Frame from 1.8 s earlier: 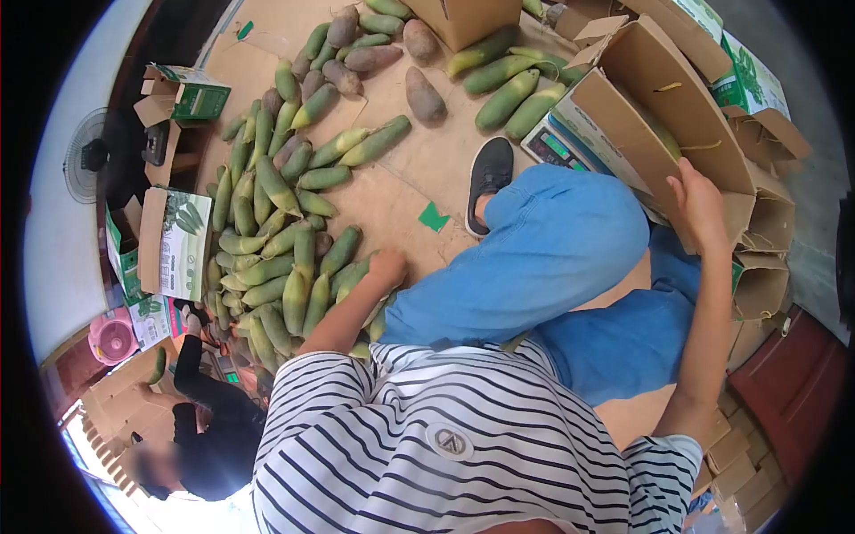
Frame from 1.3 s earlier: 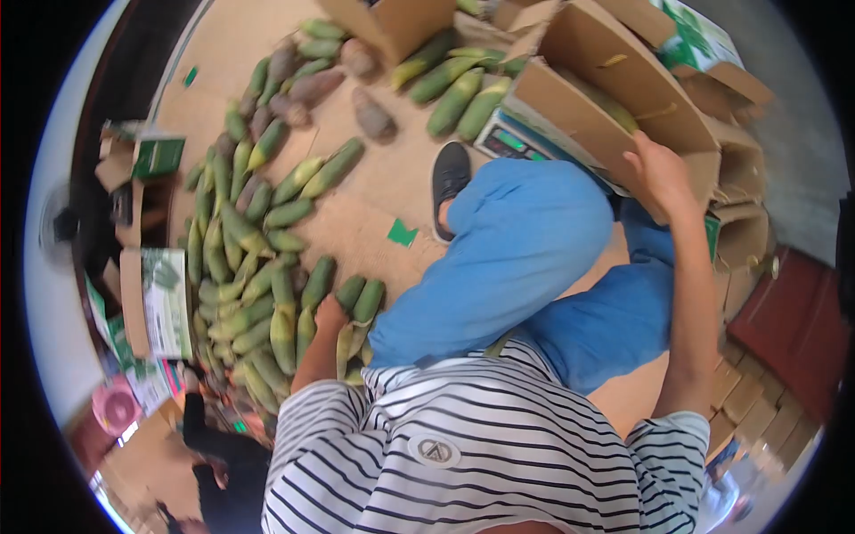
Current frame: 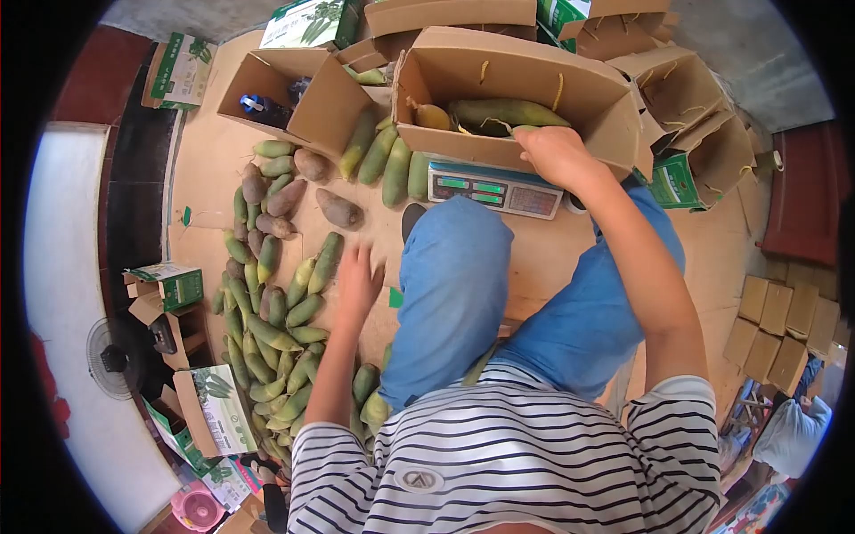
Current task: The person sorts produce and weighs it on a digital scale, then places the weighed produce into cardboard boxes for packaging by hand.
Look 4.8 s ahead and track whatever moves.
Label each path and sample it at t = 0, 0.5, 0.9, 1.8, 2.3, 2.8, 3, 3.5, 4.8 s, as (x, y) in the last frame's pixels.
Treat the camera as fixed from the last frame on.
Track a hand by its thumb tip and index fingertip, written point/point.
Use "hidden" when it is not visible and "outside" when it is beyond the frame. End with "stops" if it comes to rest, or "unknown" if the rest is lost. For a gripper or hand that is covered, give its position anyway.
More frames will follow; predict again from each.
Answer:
cardboard produce box with yellow handles: (514, 104) (507, 106) (514, 102) (531, 102) (519, 104) (517, 115) (518, 114) (525, 115) (529, 115)
green radish with yellow tip: hidden hidden (371, 396) (461, 85) (544, 125) stops
long green radish: hidden hidden hidden hidden hidden hidden hidden (373, 329) (488, 100)
left hand: (379, 265)/(370, 243) (384, 407)/(369, 398) (391, 400)/(374, 388) (421, 115)/(378, 79) (381, 364)/(365, 360) (395, 395)/(386, 391) (395, 391)/(386, 387) (382, 338)/(392, 339) (443, 194)/(439, 194)
right hand: (525, 146)/(532, 148) (527, 146)/(531, 140) (526, 142)/(530, 142) (531, 144)/(530, 146) (526, 148)/(530, 145) (521, 139)/(540, 133) (524, 155)/(541, 144) (538, 155)/(543, 142) (547, 148)/(550, 128)

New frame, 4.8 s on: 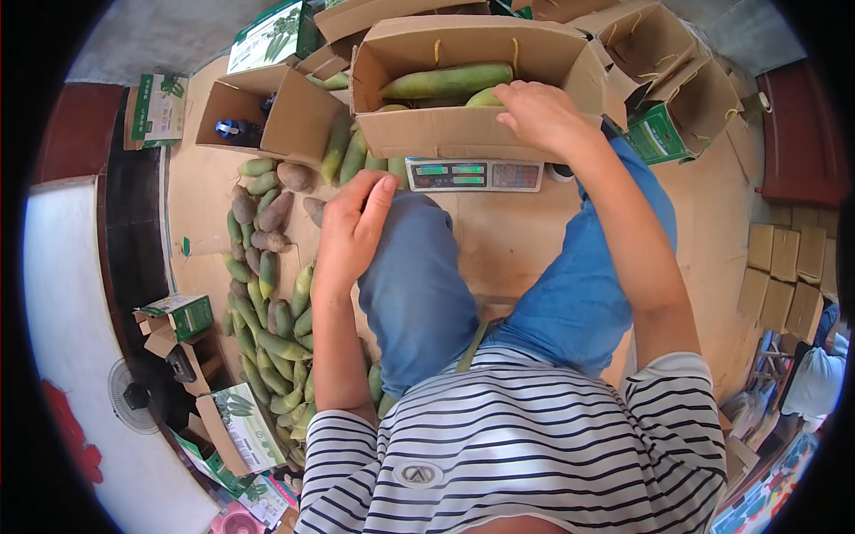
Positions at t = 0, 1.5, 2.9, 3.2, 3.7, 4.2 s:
cardboard produce box with yellow handles: (481, 88) (489, 77) (484, 85) (480, 85) (457, 98) (605, 224)
left hand: (392, 181)/(393, 182) (457, 120)/(455, 113) (459, 128)/(454, 112) (462, 127)/(457, 113) (471, 129)/(468, 119) (622, 225)/(627, 224)
right hand: (505, 117)/(506, 97) (504, 124)/(508, 111) (556, 52)/(556, 41) (547, 45)/(545, 23) (539, 59)/(544, 49) (683, 258)/(689, 254)

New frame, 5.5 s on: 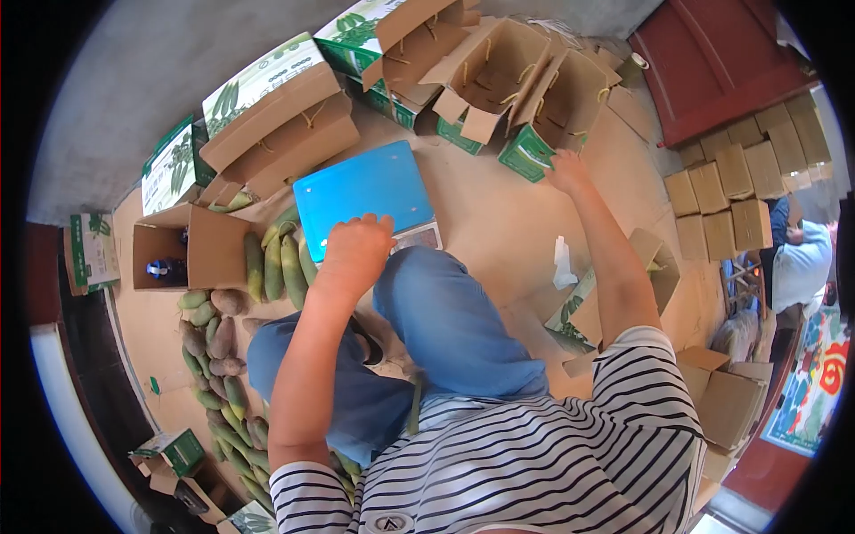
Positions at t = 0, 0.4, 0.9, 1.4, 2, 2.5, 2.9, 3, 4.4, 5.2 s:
cardboard produce box with yellow handles: (561, 113) (549, 181) (554, 194) (466, 150) (321, 192) (328, 187) (324, 186) (325, 185) (329, 184) (336, 182)
green radish: hidden hidden hidden hidden hidden (291, 489) (291, 489) (291, 489) (312, 474) (297, 430)
left hand: (391, 244)/(379, 236) (392, 243)/(380, 233) (381, 233)/(367, 225) (274, 166)/(257, 152) (255, 180)/(242, 170) (369, 217)/(352, 211) (390, 217)/(375, 207) (395, 215)/(380, 205) (328, 468)/(310, 471) (323, 422)/(301, 423)
right hand: (549, 168)/(553, 160) (514, 235)/(510, 223) (567, 240)/(567, 232) (491, 221)/(496, 208) (352, 229)/(338, 210) (357, 233)/(341, 207) (349, 229)/(329, 202) (351, 229)/(331, 202) (340, 227)/(339, 214) (343, 219)/(347, 215)

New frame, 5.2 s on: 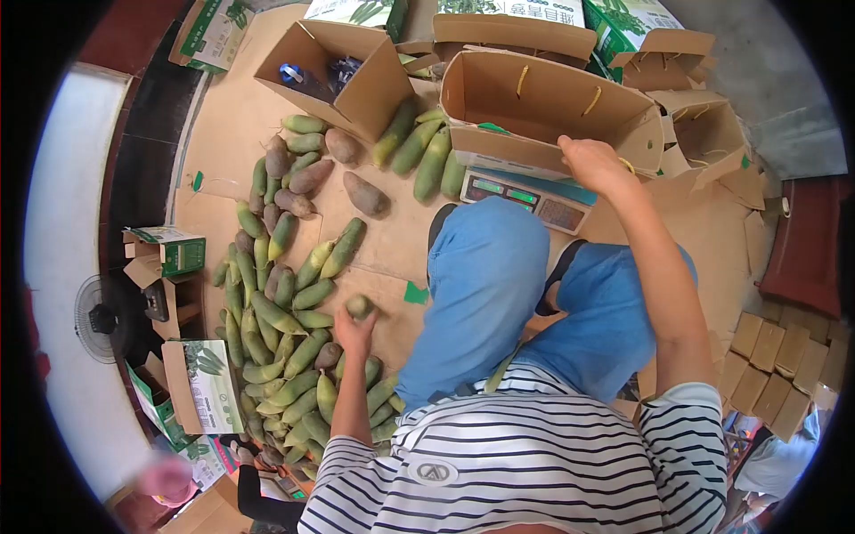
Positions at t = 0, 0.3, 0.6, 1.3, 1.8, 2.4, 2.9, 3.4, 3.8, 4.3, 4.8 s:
cardboard produce box with yellow handles: (550, 117) (551, 116) (560, 115) (540, 118) (524, 124) (526, 118) (527, 119) (538, 115) (541, 112) (556, 115) (539, 120)
green radish: (358, 308) (387, 180) (596, 107) hidden hidden hidden hidden hidden hidden hidden hidden
green radish: (346, 398) (346, 398) (346, 398) (346, 398) (345, 395) (343, 391) (348, 387) (378, 229) (531, 109) (566, 113) hidden
left hand: (374, 315)/(349, 302) (382, 208)/(330, 186) (528, 106)/(491, 76) (410, 349)/(402, 338) (351, 386)/(336, 373) (352, 392)/(343, 381) (359, 388)/(351, 379) (359, 254)/(344, 246) (456, 142)/(436, 114) (427, 245)/(425, 233) (333, 344)/(321, 342)

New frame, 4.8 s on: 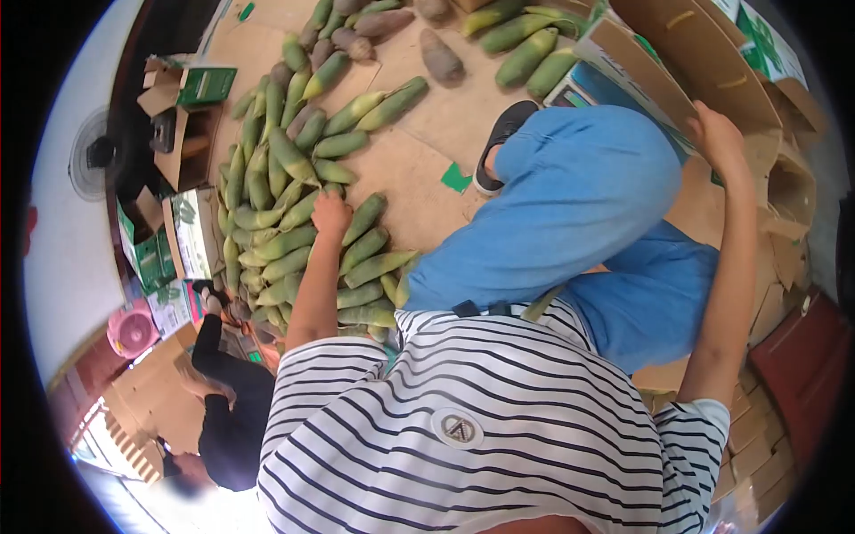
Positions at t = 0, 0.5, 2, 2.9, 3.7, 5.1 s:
cardboard produce box with yellow handles: (681, 73) (675, 62) (704, 72) (663, 74) (661, 72) (656, 69)
yellowish green radish: (320, 262) (321, 260) (679, 71) hidden hidden hidden
green radish: hidden hidden hidden (330, 268) (331, 239) (484, 69)
left hand: (347, 205)/(335, 199) (341, 259)/(326, 241) (486, 165)/(480, 158) (338, 274)/(322, 267) (345, 244)/(322, 244) (394, 186)/(379, 172)
right hand: (693, 120)/(695, 108) (694, 121)/(698, 110) (699, 131)/(704, 128) (691, 128)/(695, 114) stops

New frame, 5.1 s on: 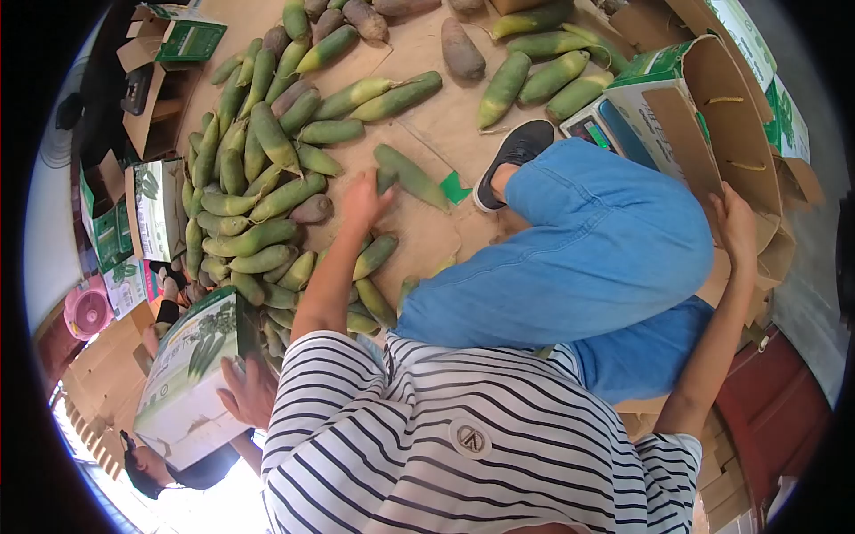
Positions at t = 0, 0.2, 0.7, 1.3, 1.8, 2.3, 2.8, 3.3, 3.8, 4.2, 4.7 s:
cardboard produce box with yellow handles: (695, 133) (696, 136) (692, 136) (694, 131) (719, 138) (727, 146) (730, 142) (728, 136) (736, 148) (740, 165) (741, 171)
green radish: (412, 176) (471, 148) (471, 148) (471, 148) (471, 148) (471, 148) (471, 148) (471, 148) (471, 148) hidden hidden
green radish: (383, 180) (409, 122) (486, 97) (486, 97) (486, 97) (486, 97) (486, 97) (486, 97) (486, 97) (486, 97) hidden
green radish: (374, 255) (374, 255) (341, 252) (423, 176) (528, 134) (528, 134) (426, 109) (432, 107) (436, 109) (442, 108) (802, 188)
green radish: hidden hidden hidden hidden (457, 52) (698, 142) stops
left hand: (390, 191)/(375, 172) (423, 133)/(401, 111) (390, 252)/(381, 228) (434, 191)/(408, 166) (520, 73)/(488, 36) (654, 114)/(633, 83) (439, 137)/(410, 128) (448, 126)/(430, 132) (458, 130)/(440, 130) (450, 139)/(456, 141) (759, 162)/(783, 129)
right hand: (715, 197)/(722, 182) (716, 198)/(722, 184) (716, 196)/(723, 183) (716, 197)/(723, 182) (718, 200)/(724, 197) (717, 204)/(723, 204) (718, 201)/(725, 204) (719, 201)/(725, 200) (718, 201)/(723, 204) (722, 204)/(715, 202) (717, 202)/(711, 197)

